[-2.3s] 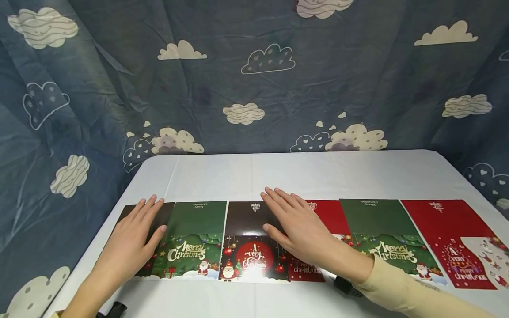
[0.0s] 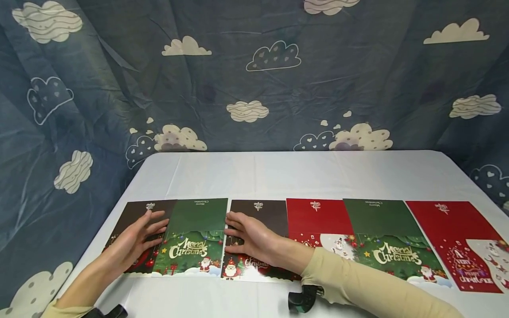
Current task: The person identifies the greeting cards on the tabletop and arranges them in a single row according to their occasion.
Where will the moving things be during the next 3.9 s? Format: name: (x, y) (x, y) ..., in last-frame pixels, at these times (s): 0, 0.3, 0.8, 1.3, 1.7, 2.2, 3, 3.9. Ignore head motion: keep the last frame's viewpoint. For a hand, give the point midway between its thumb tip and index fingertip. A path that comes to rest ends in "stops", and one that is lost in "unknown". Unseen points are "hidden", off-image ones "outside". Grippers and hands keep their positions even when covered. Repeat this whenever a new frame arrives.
green Christmas card: (194, 236) (193, 236) (192, 231) (193, 217) (195, 205) (192, 194) (183, 184) (178, 180)
left hand: (167, 210) (162, 211) (159, 206) (161, 195) (165, 183) (163, 172) (157, 160) (155, 158)
right hand: (236, 213) (236, 211) (237, 204) (238, 192) (239, 181) (235, 170) (226, 162) (218, 158)

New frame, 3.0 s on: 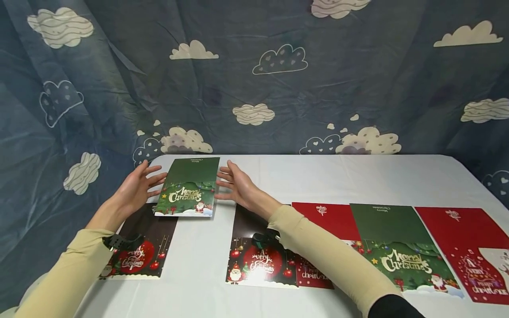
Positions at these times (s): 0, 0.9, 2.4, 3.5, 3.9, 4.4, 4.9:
left hand: (164, 162) (162, 160) (161, 157) (215, 169) (234, 179) (260, 191) (283, 202)
right hand: (231, 165) (223, 161) (227, 159) (272, 159) (296, 160) (326, 168) (358, 176)

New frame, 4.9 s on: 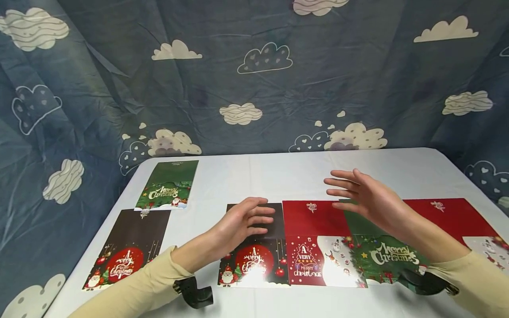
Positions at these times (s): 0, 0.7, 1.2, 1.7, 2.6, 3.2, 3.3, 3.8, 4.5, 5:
green Christmas card: (386, 239) (386, 239) (386, 239) (386, 239) (390, 240) (390, 241) (391, 241) (380, 234) (352, 220) (330, 210)
left hand: (272, 201) (308, 213) (335, 217) (358, 217) (354, 216) (354, 211) (353, 210) (339, 200) (312, 189) (294, 183)
right hand: (344, 173) (388, 187) (415, 200) (428, 211) (423, 217) (427, 214) (428, 214) (425, 206) (397, 196) (377, 189)

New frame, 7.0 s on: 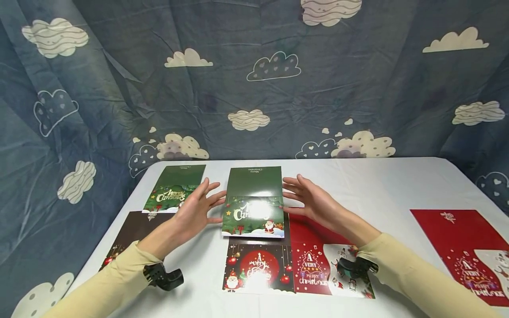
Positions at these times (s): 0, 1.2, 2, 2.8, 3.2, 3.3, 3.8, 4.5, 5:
green Christmas card: (254, 201) (225, 190) stops
right hand: (297, 178) (265, 166) (260, 162) (259, 165) (261, 164) (261, 163) (267, 166) (286, 179) (300, 200)

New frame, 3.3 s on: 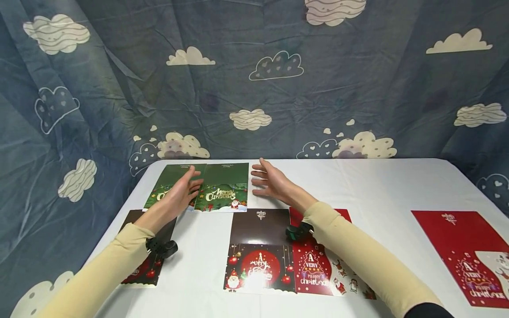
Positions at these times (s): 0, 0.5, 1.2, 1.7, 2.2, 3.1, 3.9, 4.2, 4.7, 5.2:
dark brown Christmas card: (260, 248) (260, 248) (260, 248) (260, 248) (260, 248) (260, 248) (263, 250) (265, 254) (268, 257) (273, 236)
left hand: (206, 169) (207, 174) (215, 190) (222, 206) (226, 217) (230, 223) (227, 222) (227, 223) (229, 225) (231, 209)
right hand: (263, 163) (269, 166) (288, 179) (302, 200) (302, 216) (306, 227) (305, 229) (307, 233) (312, 233) (316, 212)

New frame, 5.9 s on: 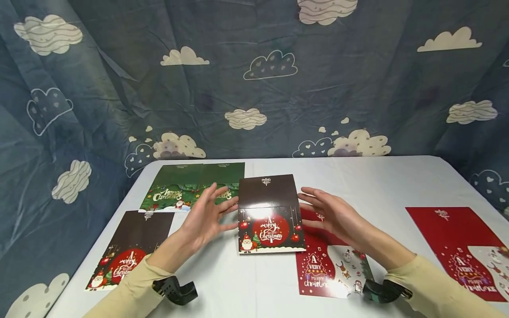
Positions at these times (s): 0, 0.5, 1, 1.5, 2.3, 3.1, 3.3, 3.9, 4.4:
dark brown Christmas card: (270, 213) (268, 199) (269, 189) (269, 183) stops
left hand: (230, 184) (234, 170) unknown
right hand: (311, 190) (307, 179) (307, 170) (305, 160) (305, 163) (302, 167) (302, 167) (305, 166) (299, 171)

